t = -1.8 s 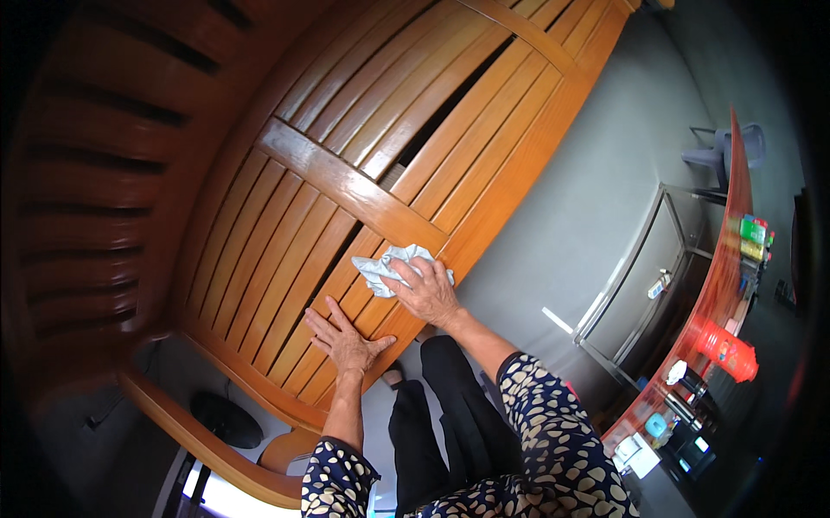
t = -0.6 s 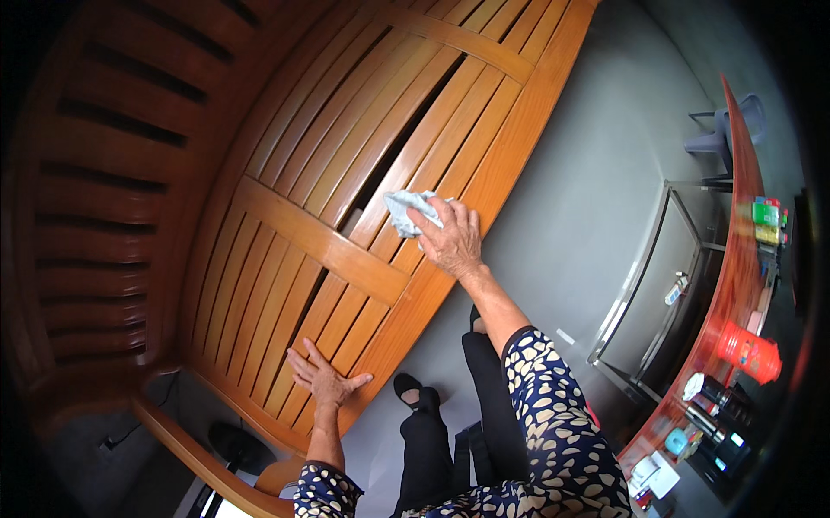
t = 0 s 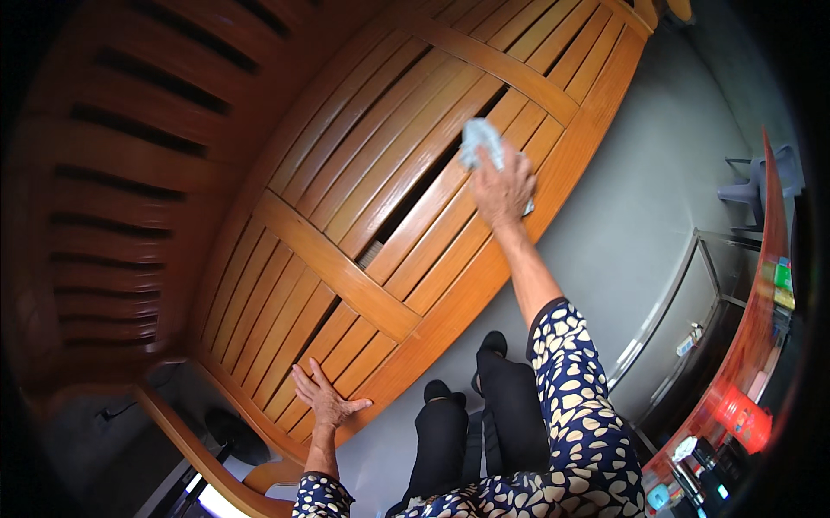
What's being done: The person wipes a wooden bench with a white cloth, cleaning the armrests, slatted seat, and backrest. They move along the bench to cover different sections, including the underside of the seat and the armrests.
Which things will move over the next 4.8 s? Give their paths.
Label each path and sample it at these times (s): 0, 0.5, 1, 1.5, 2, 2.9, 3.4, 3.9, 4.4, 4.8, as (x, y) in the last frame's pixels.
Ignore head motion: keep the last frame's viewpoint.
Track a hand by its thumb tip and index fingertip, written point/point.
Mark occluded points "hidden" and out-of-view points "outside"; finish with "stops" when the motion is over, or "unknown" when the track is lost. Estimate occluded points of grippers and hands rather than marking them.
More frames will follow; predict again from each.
white cloth: (485, 150) (444, 239) (559, 114) (517, 245) (510, 234) (519, 209) (477, 250) (502, 221) (459, 315) (431, 301)
right hand: (473, 175)/(473, 154) (450, 255)/(436, 238) (554, 132)/(557, 116) (491, 261)/(507, 245) (510, 242)/(500, 227) (507, 214)/(504, 208) (468, 257)/(478, 245) (495, 228)/(495, 214) (468, 305)/(462, 300) (432, 316)/(439, 293)

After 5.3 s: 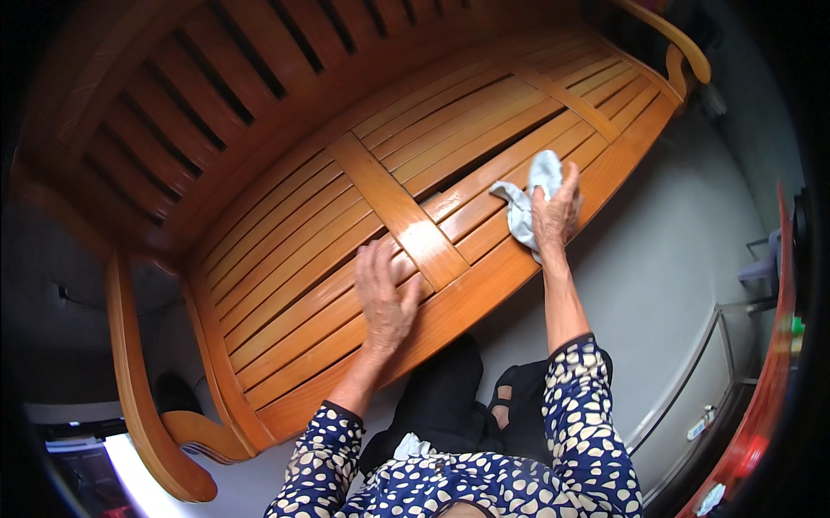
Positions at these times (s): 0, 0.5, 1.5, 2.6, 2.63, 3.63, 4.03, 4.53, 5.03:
white cloth: (532, 201) (441, 247) (380, 195) (365, 175) (362, 170) (366, 132) (377, 126) (383, 131) (394, 156)
left hand: (419, 276)/(393, 248) (393, 269)/(370, 249) (387, 281)/(370, 268) (408, 265)/(367, 257) stops
right hand: (538, 189)/(562, 161) (443, 293)/(430, 258) (378, 201)/(363, 191) (362, 185)/(352, 183) (358, 180)/(349, 177) (352, 135)/(344, 125) (364, 127)/(354, 110) (368, 131)/(361, 121) (382, 159)/(374, 152)

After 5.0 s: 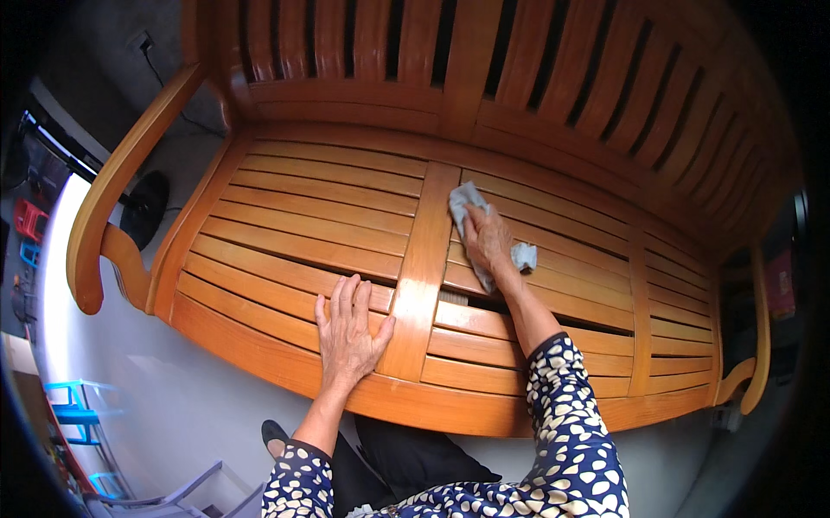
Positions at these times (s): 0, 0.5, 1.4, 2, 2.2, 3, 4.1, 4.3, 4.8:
white cloth: (479, 227) (426, 230) (389, 244) (367, 285) (348, 256) (277, 271) (236, 303) (213, 281) (179, 287)
left hand: (390, 320)/(369, 285) (394, 321)/(371, 285) (388, 308)/(361, 275) (323, 327)/(284, 317) (293, 336)/(248, 345) (284, 342)/(246, 352) (266, 364)/(292, 349) (274, 364)/(303, 360) (270, 372)/(301, 365)
right hand: (467, 220)/(468, 206) (412, 233)/(407, 222) (382, 259)/(372, 248) (353, 297)/(342, 286) (337, 268)/(327, 259) (269, 286)/(259, 278) (236, 321)/(223, 314) (210, 298)/(201, 291) (174, 308)/(169, 302)

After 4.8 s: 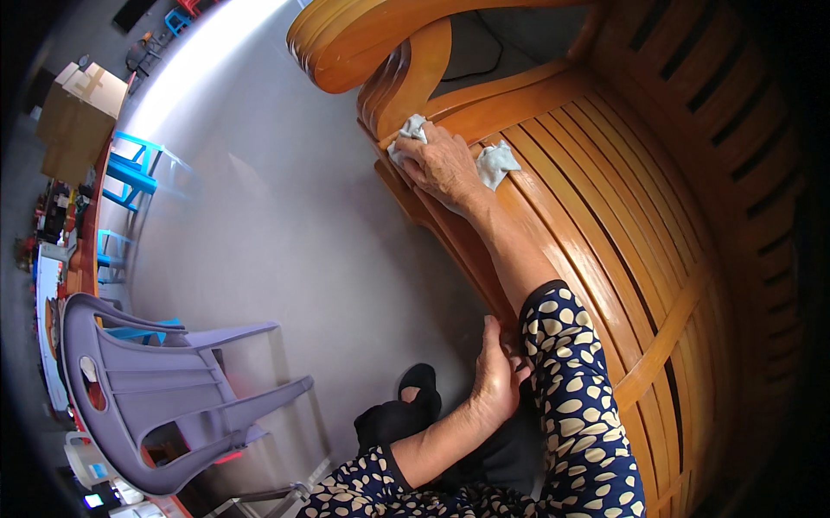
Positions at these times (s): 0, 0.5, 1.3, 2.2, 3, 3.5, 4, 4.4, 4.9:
white cloth: (434, 149) (515, 284) (652, 339) (679, 323) (704, 347) (699, 277) (701, 405) (681, 358) (672, 467)
left hand: (487, 317)/(514, 328) (476, 310)/(505, 304) (509, 310)/(472, 288) (592, 344)/(602, 305) unknown
right hand: (408, 165)/(403, 153) (499, 317)/(492, 297) (632, 340)/(647, 324) (672, 316)/(684, 302) (717, 322)/(717, 326) (699, 264)/(706, 254) (711, 391)/(715, 391) (681, 354)/(691, 343) (676, 459)/(684, 455)

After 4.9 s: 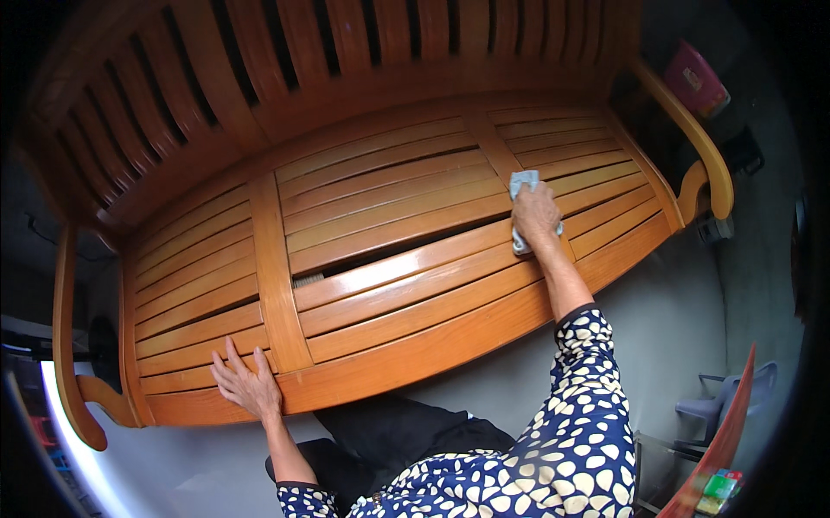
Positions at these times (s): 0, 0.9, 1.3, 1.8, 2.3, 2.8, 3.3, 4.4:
white cloth: (529, 207) (527, 272) (566, 276) (532, 302) (545, 235) (534, 266) (492, 257) (432, 294)
right hand: (517, 204)/(520, 187) (524, 272)/(529, 244) (562, 270)/(569, 250) (549, 273)/(523, 254) (578, 223)/(569, 191) (543, 252)/(552, 223) (474, 278)/(462, 255) (456, 296)/(452, 277)

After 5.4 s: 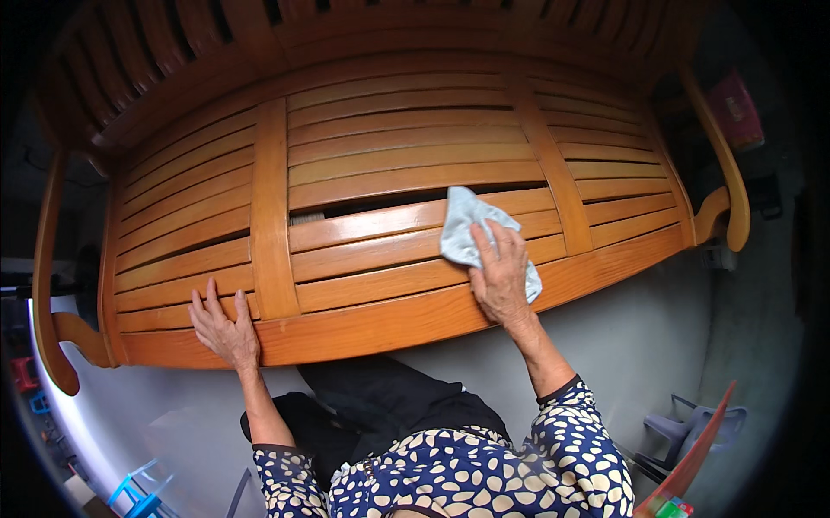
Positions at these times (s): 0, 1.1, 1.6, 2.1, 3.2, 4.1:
white cloth: (480, 238) (527, 238) (565, 239) (519, 251) (581, 221) (550, 189)
right hand: (474, 268)/(477, 227) (521, 265)/(532, 231) (558, 263)/(571, 236) (504, 278)/(522, 250) (571, 242)/(580, 213) (551, 205)/(541, 181)

